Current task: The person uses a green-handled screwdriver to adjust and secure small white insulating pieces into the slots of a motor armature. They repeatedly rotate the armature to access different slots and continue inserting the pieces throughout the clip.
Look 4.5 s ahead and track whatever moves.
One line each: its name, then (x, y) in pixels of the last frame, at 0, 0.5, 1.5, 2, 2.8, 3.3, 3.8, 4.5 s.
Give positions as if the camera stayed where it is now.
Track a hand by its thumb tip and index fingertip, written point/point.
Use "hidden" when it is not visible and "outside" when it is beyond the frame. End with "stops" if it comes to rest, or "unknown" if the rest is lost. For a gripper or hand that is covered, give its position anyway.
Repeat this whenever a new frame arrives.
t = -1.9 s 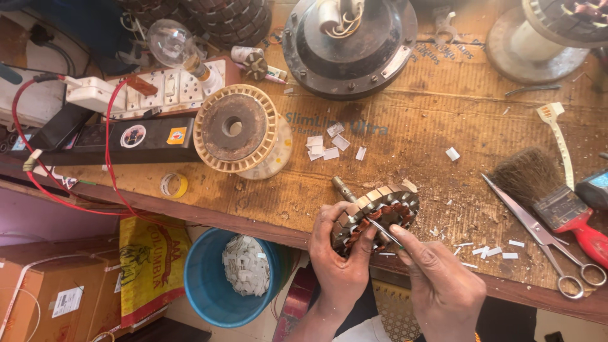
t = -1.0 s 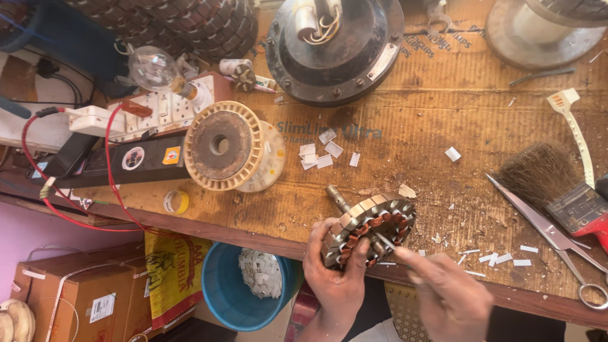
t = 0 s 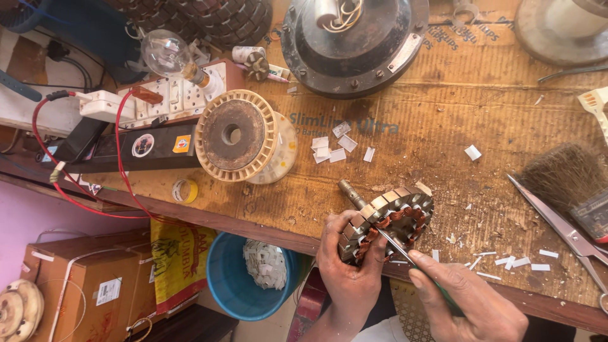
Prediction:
green-handled screwdriver: (426, 274) (431, 261) (496, 270) (406, 284) (459, 279) (436, 268) (428, 261) (421, 262)
left hand: (388, 233)/(357, 216) (392, 231)/(363, 210) (381, 231)/(353, 212) (376, 231)/(344, 205) (394, 225)/(367, 198) (396, 228)/(368, 198) (392, 229)/(366, 200) (387, 232)/(357, 209)
right hand: (413, 268)/(422, 249) (427, 265)/(436, 244) (508, 287)/(500, 253) (407, 300)/(414, 273) (456, 287)/(466, 261) (428, 273)/(440, 246) (427, 270)/(432, 238) (415, 267)/(421, 242)

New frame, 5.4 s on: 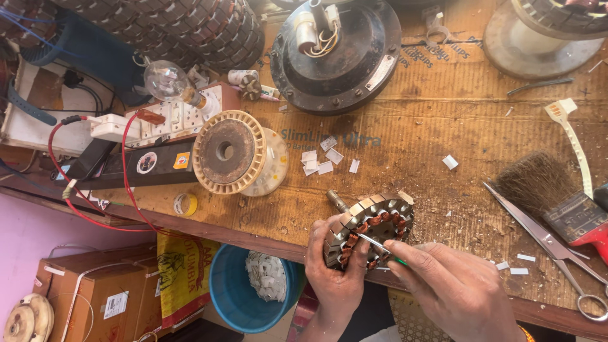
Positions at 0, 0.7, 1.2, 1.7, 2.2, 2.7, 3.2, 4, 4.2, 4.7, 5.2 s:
motor armature with copper windings and shaft: (370, 231) (370, 232) (372, 234) (374, 232) (379, 232) stops
green-handled screwdriver: (399, 260) (390, 258) (386, 261) (384, 262) (495, 287) (501, 233) (498, 236) stops
left hand: (370, 242)/(337, 219) (372, 239)/(349, 223) (372, 241)/(351, 223) (372, 236)/(351, 220) (380, 238)/(359, 221) (384, 237)/(361, 226) (383, 236)/(363, 222) (384, 241)/(365, 222) (383, 239)/(365, 221) stops
right hand: (393, 267)/(397, 241) (389, 271)/(390, 243) (380, 275)/(384, 243) (381, 275)/(388, 237) (475, 287)/(472, 250) (491, 234)/(497, 219) (488, 235)/(497, 225) stops

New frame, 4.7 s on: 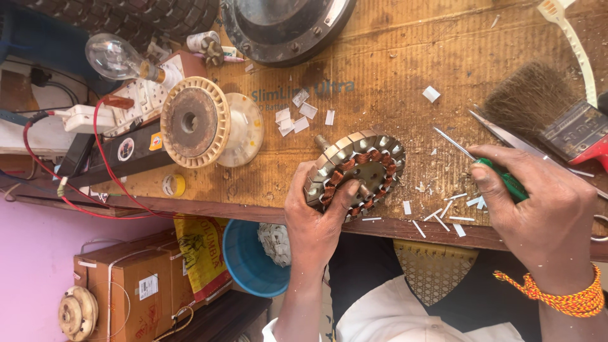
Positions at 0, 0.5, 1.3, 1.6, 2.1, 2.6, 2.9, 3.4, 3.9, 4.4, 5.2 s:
motor armature with copper windings and shaft: (355, 176) (356, 176) (356, 175) (357, 174) (414, 246) (425, 247) (430, 242) (442, 237) (444, 222) (459, 192) (456, 196)
green-handled screwdriver: (483, 163) (482, 164) (483, 162) (483, 161) (487, 170) (493, 177) (514, 194) (564, 308) (535, 240) (548, 179) (529, 182)
left hand: (357, 183)/(336, 164) (359, 181)/(337, 163) (361, 180)/(341, 163) (358, 182)/(337, 160) (413, 274)/(415, 269) (413, 278)/(418, 274) (424, 266)/(436, 266) (474, 307)/(473, 268) (383, 268)/(384, 259) (455, 166)/(478, 123) (452, 153)/(457, 129)
right hand: (472, 165)/(481, 148) (472, 166)/(479, 148) (473, 166)/(482, 145) (477, 164)/(484, 143) (483, 172)/(488, 162) (491, 182)/(491, 167) (516, 190)/(519, 173) (551, 317)/(561, 280) (502, 242)/(521, 206) (514, 174)/(513, 146) (501, 183)/(503, 158)

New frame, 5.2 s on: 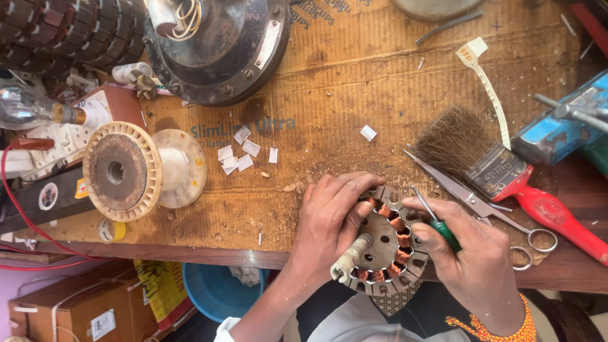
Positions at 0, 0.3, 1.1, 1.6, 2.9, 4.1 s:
green-handled screwdriver: (438, 225) (455, 221) (452, 268) (440, 267) (434, 259) (451, 251)
left hand: (372, 202)/(376, 177) (342, 199)/(359, 179) (348, 197)/(353, 185) (349, 197)/(354, 181) (351, 197)/(357, 178) (353, 194)/(361, 176)
right hand: (415, 227)/(418, 199) (448, 223)/(438, 190) (451, 273)/(454, 252) (438, 268)/(439, 247) (436, 262)/(437, 241) (448, 260)/(448, 227)

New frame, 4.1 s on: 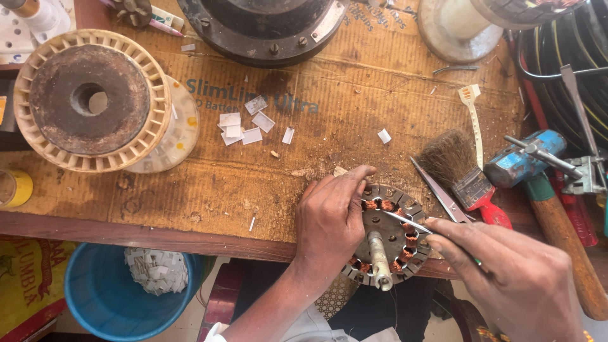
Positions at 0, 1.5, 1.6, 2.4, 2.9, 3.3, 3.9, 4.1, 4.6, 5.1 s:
green-handled screwdriver: (441, 238) (474, 267) (475, 264) (554, 291) (499, 288) (465, 277) (463, 262) (451, 249) (441, 253) (405, 187)
left hand: (360, 185)/(370, 169) (361, 184)/(370, 171) (361, 183)/(369, 172) (376, 215)/(378, 169) (376, 217)/(369, 178) (367, 203)/(363, 182) (369, 211)/(357, 161) (370, 213)/(356, 163) (369, 217)/(348, 172) (355, 205)/(331, 153)
right hand: (438, 246)/(441, 219) (476, 271)/(483, 251) (489, 266)/(490, 247) (507, 318)/(526, 302) (501, 309)/(495, 290) (481, 293)/(464, 266) (481, 277)/(472, 249) (455, 263)/(450, 239) (431, 257)/(440, 241) (387, 210)/(393, 196)

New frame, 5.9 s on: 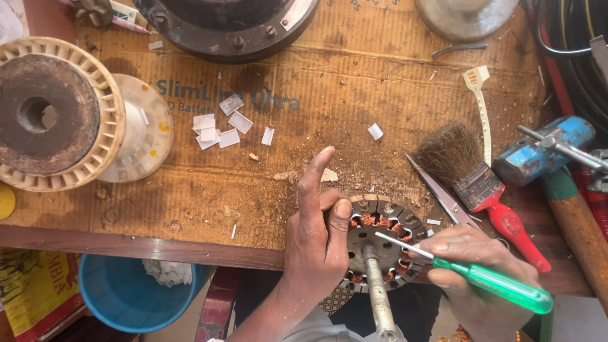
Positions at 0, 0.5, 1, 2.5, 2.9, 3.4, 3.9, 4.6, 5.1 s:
motor armature with copper windings and shaft: (376, 244) (376, 245) (378, 243) (381, 244) (381, 243) (413, 278) (385, 280) (383, 255) (396, 255)
green-handled screwdriver: (451, 266) (444, 262) (436, 244) (563, 300) (603, 326) outside (439, 186) (425, 173) (538, 241)
left hand: (342, 201)/(321, 150) (340, 199)/(324, 151) (339, 198)/(317, 143) (374, 216)/(370, 186) (370, 227)/(364, 160) (386, 272)/(404, 282) (380, 323)/(373, 217) (385, 284)/(382, 243) (394, 285)/(396, 235)
right hand: (435, 270)/(445, 248) (423, 266)/(436, 242) (417, 257)/(424, 224) (568, 319)/(555, 296) outside/(594, 322) outside (422, 188)/(418, 166) (401, 171)/(400, 155) (549, 231)/(519, 189)

